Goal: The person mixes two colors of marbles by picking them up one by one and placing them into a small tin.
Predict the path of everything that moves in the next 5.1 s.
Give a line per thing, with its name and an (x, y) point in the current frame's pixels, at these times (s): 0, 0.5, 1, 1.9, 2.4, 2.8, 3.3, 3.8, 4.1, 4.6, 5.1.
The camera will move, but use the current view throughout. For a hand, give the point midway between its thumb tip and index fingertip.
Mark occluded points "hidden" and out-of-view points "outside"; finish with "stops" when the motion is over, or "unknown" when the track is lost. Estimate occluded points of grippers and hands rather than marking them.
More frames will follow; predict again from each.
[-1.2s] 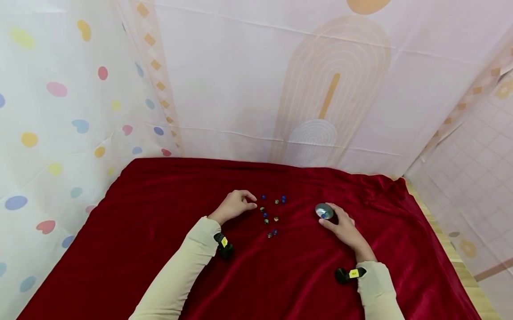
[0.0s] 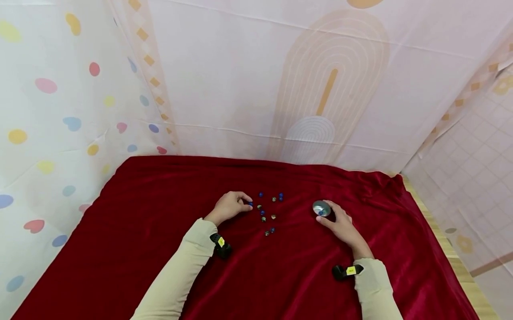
blue marble: (251, 204) (252, 204) (257, 203) (275, 200) (290, 202) (298, 204) (310, 207) (316, 207) (318, 208) hidden hidden
left hand: (241, 204) (241, 205) (245, 204) (265, 202) (279, 203) (288, 204) (298, 207) (305, 207) (306, 207) (294, 203) (278, 200)

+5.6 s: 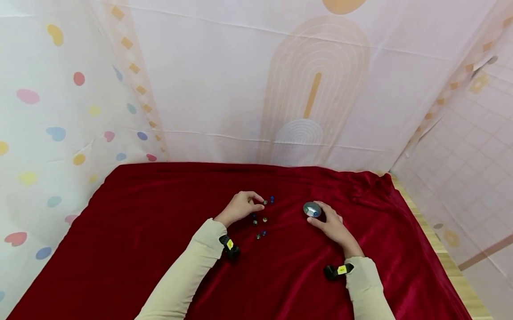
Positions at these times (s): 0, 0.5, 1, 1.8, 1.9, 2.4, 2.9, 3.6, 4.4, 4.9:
yellow-green marble: hidden hidden hidden (250, 208) (250, 209) (251, 208) (258, 204) (281, 204) (304, 207) (310, 208)
left hand: (253, 204) (246, 207) (241, 209) (240, 210) (240, 210) (241, 209) (248, 205) (271, 205) (292, 208) (298, 208)

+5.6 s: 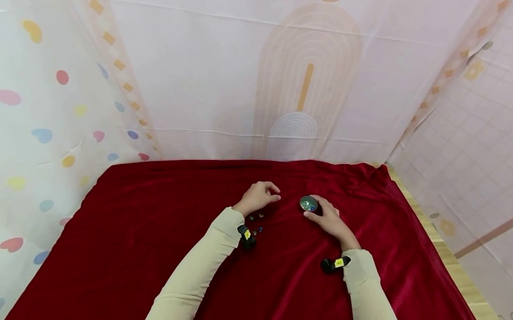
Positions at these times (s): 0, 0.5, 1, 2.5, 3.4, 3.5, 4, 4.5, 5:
blue marble: hidden hidden hidden (248, 193) (264, 195) (267, 195) (278, 197) (291, 200) (302, 201)
left hand: (268, 195) (254, 192) (243, 192) (238, 194) (253, 196) (255, 196) (267, 198) (280, 201) (291, 202)

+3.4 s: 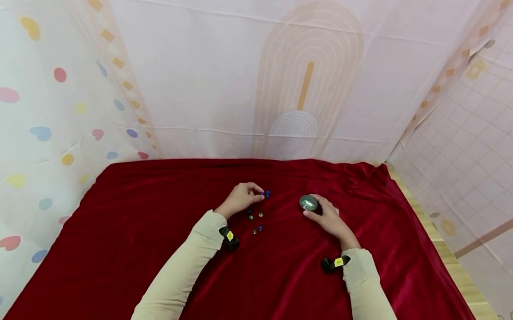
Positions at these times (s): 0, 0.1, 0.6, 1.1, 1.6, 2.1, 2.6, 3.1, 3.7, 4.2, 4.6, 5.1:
blue marble: (264, 194) (267, 194) (278, 196) (291, 199) (302, 200) hidden hidden hidden hidden hidden hidden hidden
left hand: (253, 195) (255, 195) (267, 197) (280, 200) (291, 201) (293, 201) (277, 197) (265, 195) (252, 195) stops

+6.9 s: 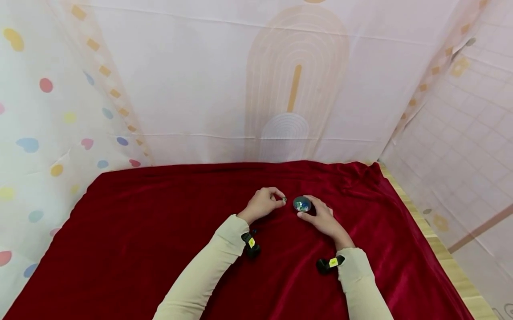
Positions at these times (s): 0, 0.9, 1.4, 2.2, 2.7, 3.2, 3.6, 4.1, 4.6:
yellow-green marble: (285, 200) (299, 202) hidden hidden hidden hidden hidden hidden hidden
left hand: (274, 200) (286, 201) (277, 200) (253, 201) (243, 205) (234, 209) (233, 212) stops

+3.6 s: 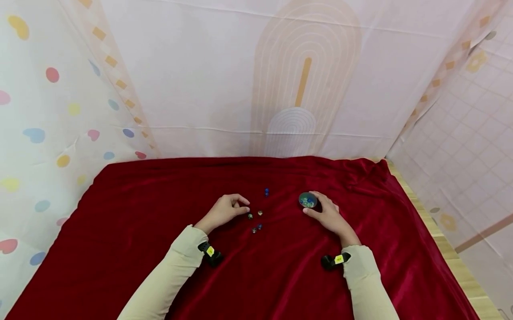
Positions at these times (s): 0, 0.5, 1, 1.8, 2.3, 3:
blue marble: (248, 209) (248, 209) (249, 209) (253, 204) (271, 198) (290, 197)
left hand: (238, 206) (238, 208) (238, 210) (242, 205) (261, 199) (280, 198)

